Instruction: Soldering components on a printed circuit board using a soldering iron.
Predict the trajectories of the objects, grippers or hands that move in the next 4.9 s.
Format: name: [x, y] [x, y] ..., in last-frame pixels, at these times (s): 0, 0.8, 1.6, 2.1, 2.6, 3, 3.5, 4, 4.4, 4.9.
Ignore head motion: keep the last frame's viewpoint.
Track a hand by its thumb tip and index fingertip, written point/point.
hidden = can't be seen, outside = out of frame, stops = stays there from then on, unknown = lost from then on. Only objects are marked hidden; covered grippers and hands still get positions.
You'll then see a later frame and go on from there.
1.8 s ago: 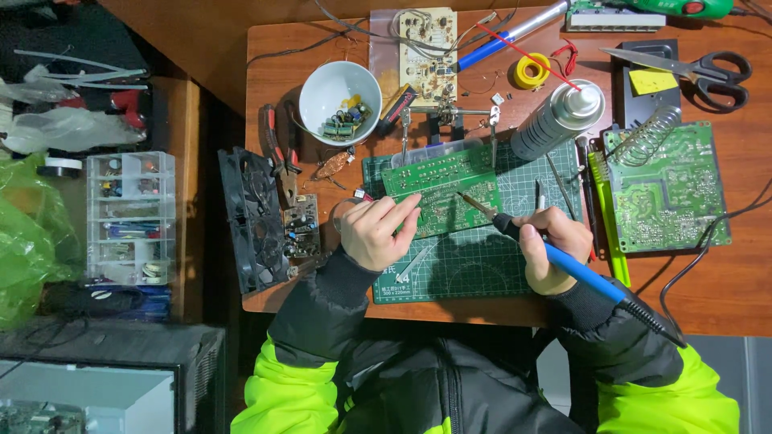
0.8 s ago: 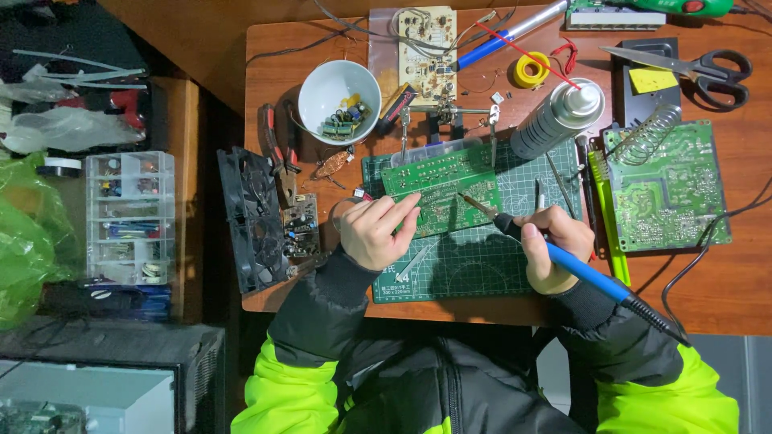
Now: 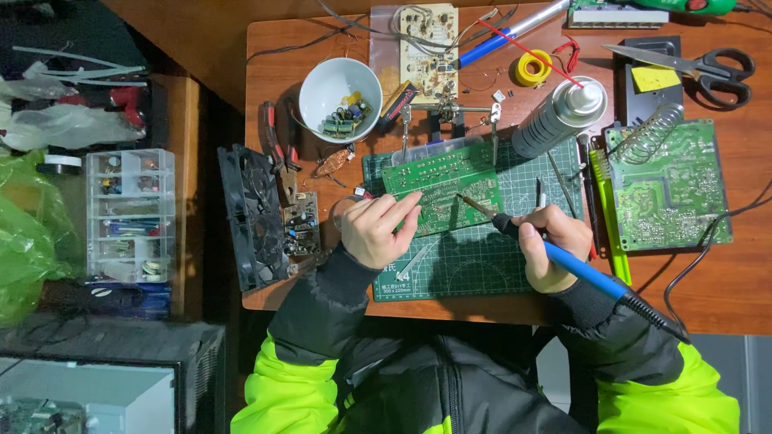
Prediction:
blue soldering iron: [555, 253] [558, 255] [554, 254] [557, 253] [555, 253] [555, 253] [553, 252] [551, 258] [540, 259] [563, 259]
right hand: [526, 218]/[519, 232] [529, 222]/[520, 230] [526, 221]/[520, 234] [528, 216]/[521, 234] [528, 217]/[518, 233] [530, 218]/[522, 232] [527, 218]/[519, 232] [522, 226]/[512, 235] [509, 226]/[501, 234] [540, 225]/[527, 226]

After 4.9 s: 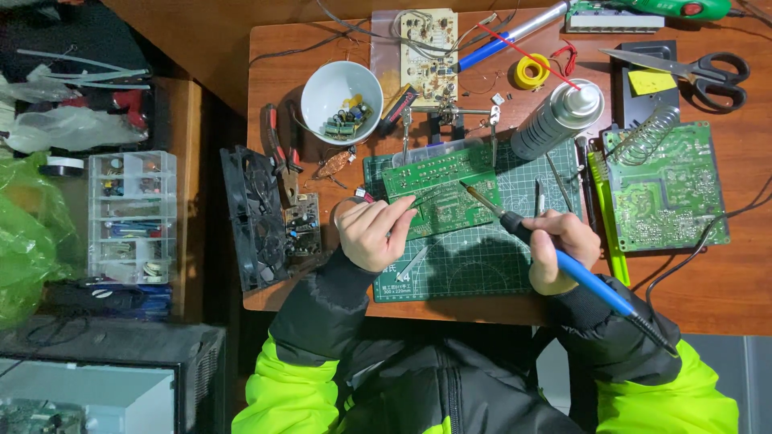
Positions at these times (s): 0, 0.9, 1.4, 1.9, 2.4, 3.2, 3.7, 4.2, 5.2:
blue soldering iron: [561, 259] [577, 273] [572, 269] [572, 267] [572, 267] [557, 255] [554, 255] stops
black tweezers: [417, 198] hidden hidden [432, 252] [433, 248] [408, 208] stops
left hand: [412, 210]/[416, 198] [435, 246]/[434, 245] [435, 253]/[434, 251] [437, 253]/[437, 252] [436, 250]/[435, 248] [406, 213]/[400, 213] stops
right hand: [538, 226]/[526, 226] [552, 242]/[534, 240] [550, 239]/[534, 238] [547, 234]/[536, 238] [547, 234]/[538, 238] [529, 220]/[522, 228] [527, 219]/[520, 230] stops

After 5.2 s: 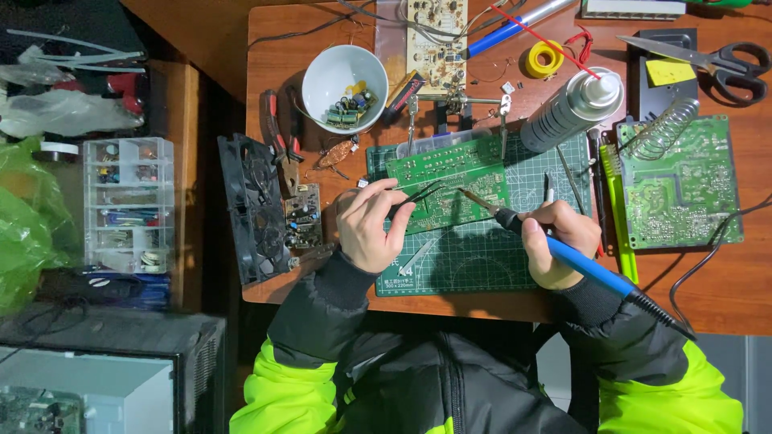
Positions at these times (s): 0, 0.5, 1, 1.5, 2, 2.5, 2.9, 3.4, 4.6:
blue soldering iron: [558, 248] [559, 248] [564, 251] [559, 248] [570, 243] [565, 245] [574, 248] [566, 245] [567, 244]
right hand: [532, 212]/[526, 226] [534, 212]/[526, 225] [538, 214]/[532, 228] [532, 212]/[526, 225] [543, 206]/[535, 221] [538, 208]/[530, 224] [547, 211]/[547, 235] [538, 209]/[531, 225] [541, 210]/[533, 224]

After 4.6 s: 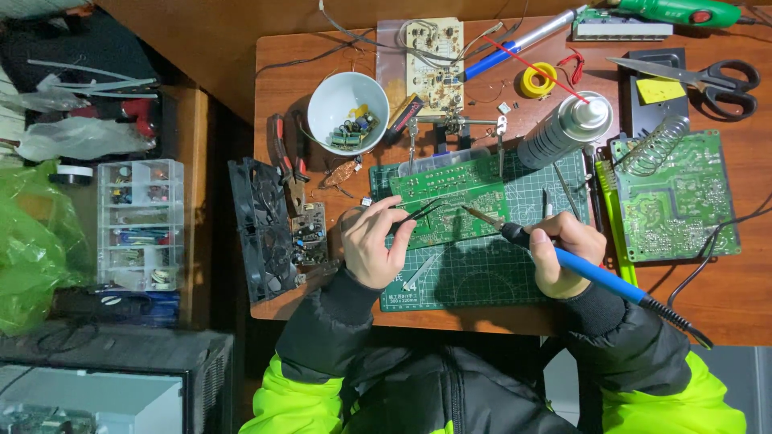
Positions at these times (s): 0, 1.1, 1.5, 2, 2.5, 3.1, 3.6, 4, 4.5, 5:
blue soldering iron: [566, 259] [576, 256] [585, 261] [584, 263] [578, 270] [565, 268] [565, 273] [561, 276] [548, 277] [544, 277]
black tweezers: [414, 216] [415, 216] [451, 185] [451, 172] [433, 199] [427, 215] stops
left hand: [412, 221]/[404, 222] [415, 222]/[408, 220] [444, 188]/[441, 195] [446, 179]/[440, 184] [423, 203]/[423, 210] [421, 224]/[420, 221] [419, 222]/[418, 219] stops
right hand: [539, 226]/[532, 240] [552, 220]/[546, 242] [557, 227]/[549, 245] [555, 229]/[548, 246] [549, 235]/[547, 259] [536, 233]/[539, 256] [535, 241]/[535, 260] [529, 244]/[529, 260] [518, 247]/[514, 256] [514, 245]/[512, 257]

